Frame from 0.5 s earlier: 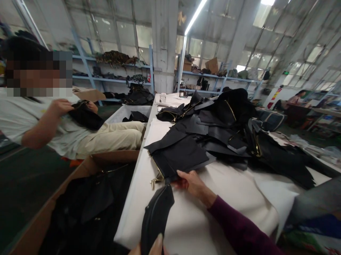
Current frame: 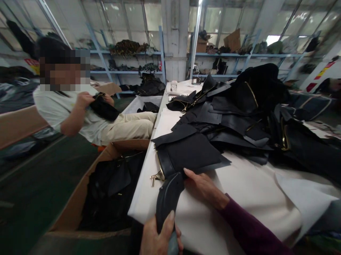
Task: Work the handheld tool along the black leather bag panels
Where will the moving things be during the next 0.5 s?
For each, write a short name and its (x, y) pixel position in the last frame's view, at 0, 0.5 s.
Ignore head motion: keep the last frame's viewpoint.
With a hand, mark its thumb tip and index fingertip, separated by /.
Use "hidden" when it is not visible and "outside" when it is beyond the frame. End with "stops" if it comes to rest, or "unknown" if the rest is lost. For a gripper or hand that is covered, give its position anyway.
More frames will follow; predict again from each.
black and grey handheld tool: (168, 207) (157, 208)
black leather bag panel with gold zipper: (188, 154) (194, 162)
left hand: (176, 208)/(178, 233) (168, 210)/(171, 229)

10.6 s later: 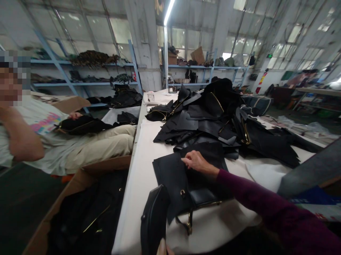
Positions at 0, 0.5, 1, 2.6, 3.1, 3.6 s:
black and grey handheld tool: hidden hidden (168, 209) hidden hidden (137, 240)
black leather bag panel with gold zipper: (191, 177) (182, 181) (189, 186) (180, 179) (180, 181) (177, 178)
right hand: (182, 160)/(185, 164) (180, 183)/(171, 178) (184, 192)/(182, 195) (165, 173)/(161, 177) (164, 184)/(170, 194) (162, 191)/(166, 194)

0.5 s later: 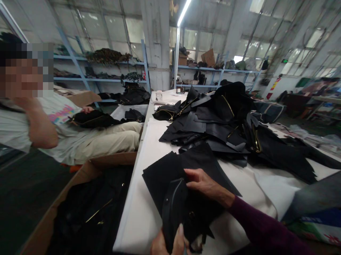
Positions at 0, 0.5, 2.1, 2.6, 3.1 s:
black and grey handheld tool: hidden (173, 212) hidden hidden (141, 240)
black leather bag panel with gold zipper: (189, 186) (195, 192) (186, 182) (186, 184) (183, 181)
right hand: (187, 187)/(177, 181) (190, 197)/(188, 200) (171, 175)/(166, 178) (169, 186)/(175, 196) (168, 193)/(172, 196)

